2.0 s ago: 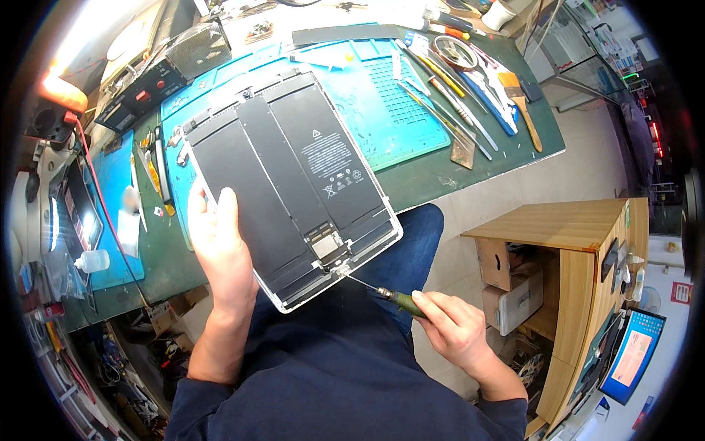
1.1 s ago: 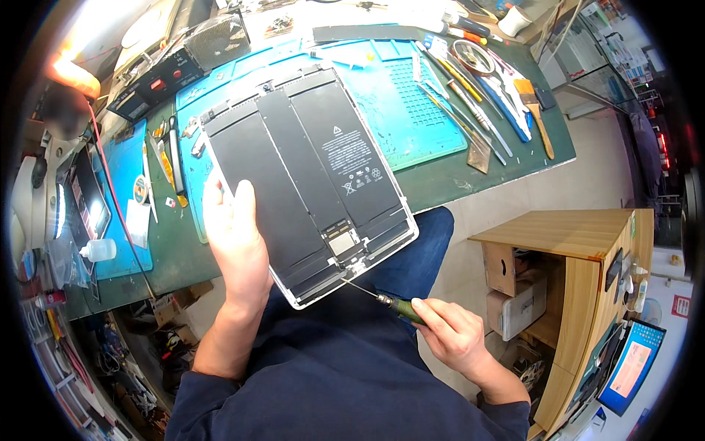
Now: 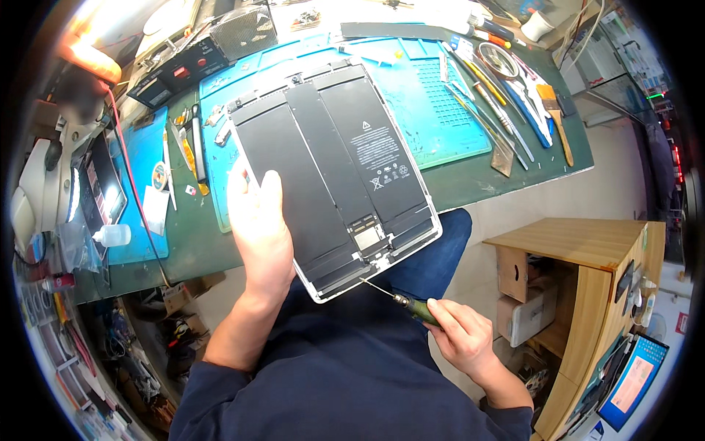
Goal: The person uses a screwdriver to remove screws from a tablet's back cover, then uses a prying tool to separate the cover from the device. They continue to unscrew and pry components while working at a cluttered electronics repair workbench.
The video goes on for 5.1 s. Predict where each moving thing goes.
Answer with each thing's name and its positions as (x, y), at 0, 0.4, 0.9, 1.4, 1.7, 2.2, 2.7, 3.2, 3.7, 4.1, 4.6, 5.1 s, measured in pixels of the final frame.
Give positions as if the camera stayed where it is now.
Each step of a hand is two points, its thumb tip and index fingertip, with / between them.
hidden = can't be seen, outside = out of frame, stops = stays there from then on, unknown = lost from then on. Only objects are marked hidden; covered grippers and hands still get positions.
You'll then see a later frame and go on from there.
green electric rotary tool: (420, 310) (421, 311) (410, 300) (384, 296) (405, 282) (408, 296) (387, 295) (395, 287) (431, 282) (485, 265) (519, 236) (556, 184)
small black adhesive strip: hidden hidden hidden hidden hidden hidden hidden hidden (378, 292) (429, 277) (464, 247) (479, 222)
right hand: (430, 323)/(430, 301) (429, 324)/(427, 302) (379, 308)/(406, 292) (363, 289)/(377, 275) (362, 289)/(384, 272) (372, 280)/(392, 273) (360, 291)/(378, 271) (365, 285)/(379, 260) (387, 286)/(400, 272) (442, 269)/(451, 258) (479, 239)/(488, 222) (523, 184)/(533, 169)

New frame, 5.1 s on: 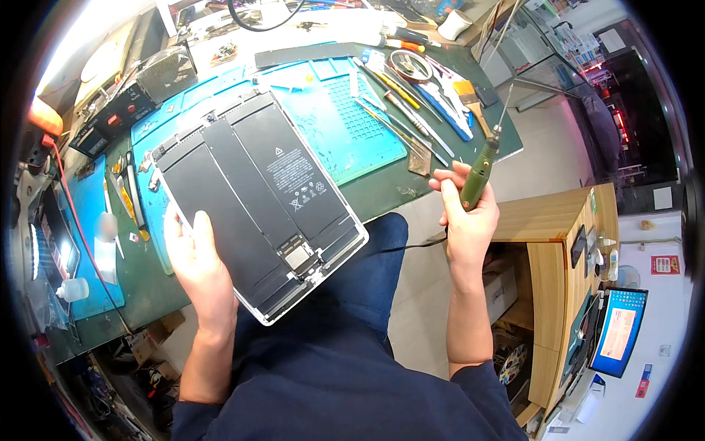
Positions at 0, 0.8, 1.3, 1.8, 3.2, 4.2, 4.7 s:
green electric rotary tool: (479, 174) (459, 187) (478, 180) (493, 145) (369, 326) (360, 334) (363, 329)
small black adhesive strip: (406, 225) (422, 190) (448, 178) hidden hidden hidden hidden
right hand: (445, 181)/(453, 164) (427, 194)/(435, 195) (449, 183)/(450, 179) (466, 154)/(475, 144) (391, 332)/(364, 318) (380, 343)/(351, 330) (375, 338)/(363, 318)

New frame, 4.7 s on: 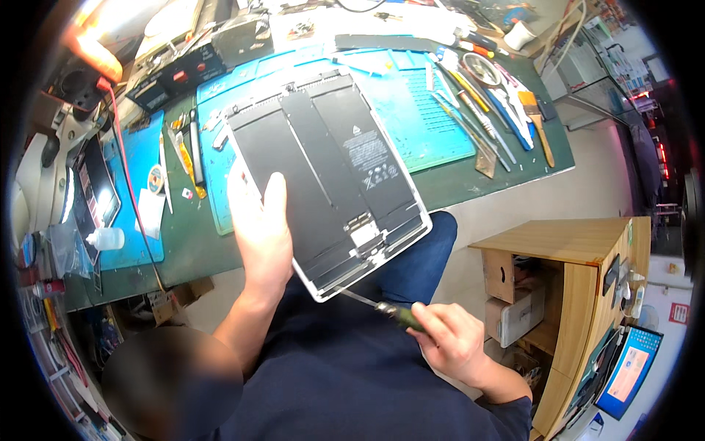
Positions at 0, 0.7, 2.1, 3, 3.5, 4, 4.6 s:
opened tablet chassis: (327, 179) (347, 173) (349, 183) stops
green electric rotary tool: (408, 318) (490, 284) (458, 338) (515, 216) (511, 223) (511, 221) (502, 229)
left hand: (276, 180)/(256, 147) (330, 132)/(317, 106) (270, 323)/(273, 321) (312, 291)/(335, 276) (313, 287)/(339, 279) unknown
right hand: (416, 329)/(411, 306) (475, 295)/(499, 267) (473, 349)/(466, 327) (541, 240)/(524, 205) (539, 248)/(520, 210) (539, 248)/(518, 209) (533, 260)/(511, 219)

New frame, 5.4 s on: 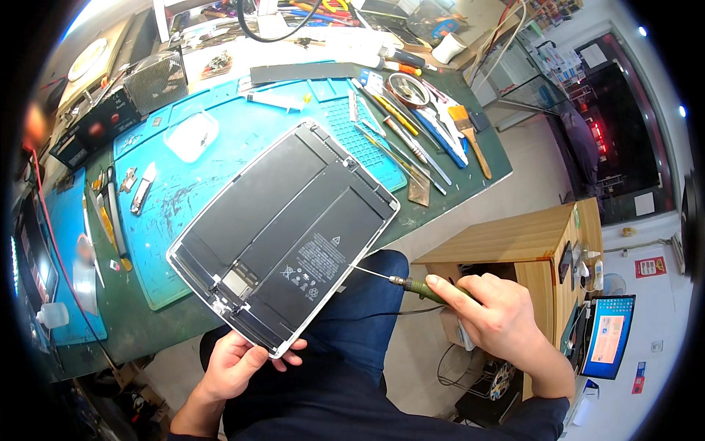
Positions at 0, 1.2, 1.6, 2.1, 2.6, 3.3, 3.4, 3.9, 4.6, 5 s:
green electric rotary tool: (425, 290) (423, 296) (400, 327) (394, 335) (390, 347) (384, 362) (383, 362) (384, 359) (373, 358) (374, 360)
left hand: (263, 349)/(286, 333) (269, 346)/(292, 329) (272, 345)/(294, 328) (276, 345)/(298, 328) (278, 344)/(302, 324) (266, 337)/(308, 313) (259, 335)/(308, 312) (240, 333)/(314, 308) (226, 334)/(314, 306) (263, 342)/(310, 310)
right hand: (462, 303)/(433, 279) (453, 316)/(431, 291) (437, 338)/(409, 321) (432, 344)/(403, 328) (424, 357)/(395, 340) (415, 370)/(386, 355) (412, 370)/(385, 355) (400, 365)/(381, 352) (399, 365)/(372, 354) (390, 368)/(373, 350)

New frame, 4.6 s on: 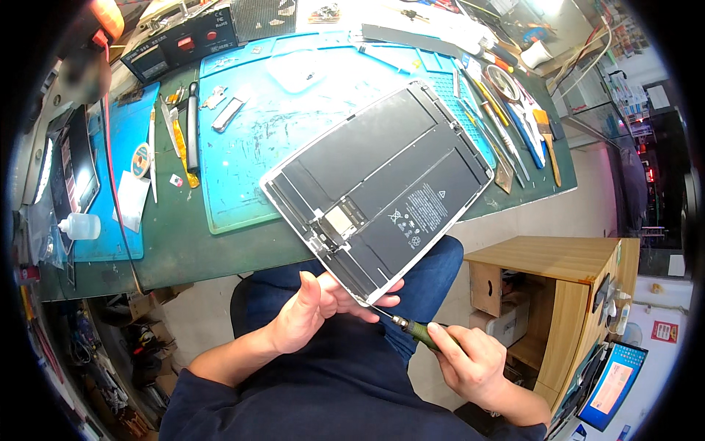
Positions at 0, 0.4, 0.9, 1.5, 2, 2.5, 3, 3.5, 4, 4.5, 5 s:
opened tablet chassis: (378, 191) (379, 191) (374, 182) (352, 204) (395, 212) (386, 191) stops
green electric rotary tool: (424, 334) (426, 335) (456, 312) (502, 302) (514, 302) (513, 301) (485, 326) (419, 340) (387, 376) (384, 383) (395, 362)
left hand: (299, 271)/(387, 266) (335, 290)/(382, 269) (362, 276)/(372, 251) (308, 279)/(321, 258) (359, 244)/(373, 234) (307, 239)/(276, 183) (322, 256)/(301, 178) (398, 302)/(421, 296) (336, 344)/(362, 350) (311, 336)/(351, 335) (365, 320)/(389, 322)
right hand: (445, 348)/(428, 328) (436, 349)/(431, 324) (449, 333)/(467, 300) (486, 315)/(512, 285) (499, 312)/(525, 287) (500, 314)/(524, 286) (480, 342)/(497, 315) (413, 359)/(411, 320) (372, 387)/(371, 349) (367, 392)/(375, 356) (374, 375)/(372, 340)

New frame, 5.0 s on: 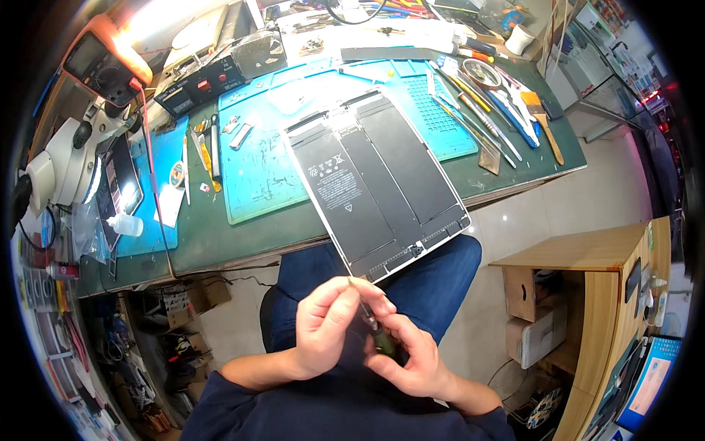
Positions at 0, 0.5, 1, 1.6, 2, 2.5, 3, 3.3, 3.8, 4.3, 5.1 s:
green electric rotary tool: (384, 341) (364, 351) (388, 328) (374, 333) (367, 328) (365, 341) (362, 340) (364, 329) (367, 329) (366, 331) (375, 344)
left hand: (348, 291)/(373, 297) (311, 297)/(339, 313) (268, 299)/(276, 294) (361, 334)/(366, 319) (359, 323)/(361, 316) (356, 337)/(368, 329) (355, 337)/(363, 326) (355, 329)/(358, 307) (349, 323)/(353, 311) (345, 320)/(346, 318) (364, 341)/(368, 333)
right hand: (369, 357)/(368, 322) (343, 365)/(349, 335) (371, 339)/(373, 309) (362, 345)/(367, 323) (359, 334)/(365, 315) (357, 356)/(356, 340) (351, 350)/(359, 334) (358, 341)/(365, 322) (360, 337)/(368, 323) unknown

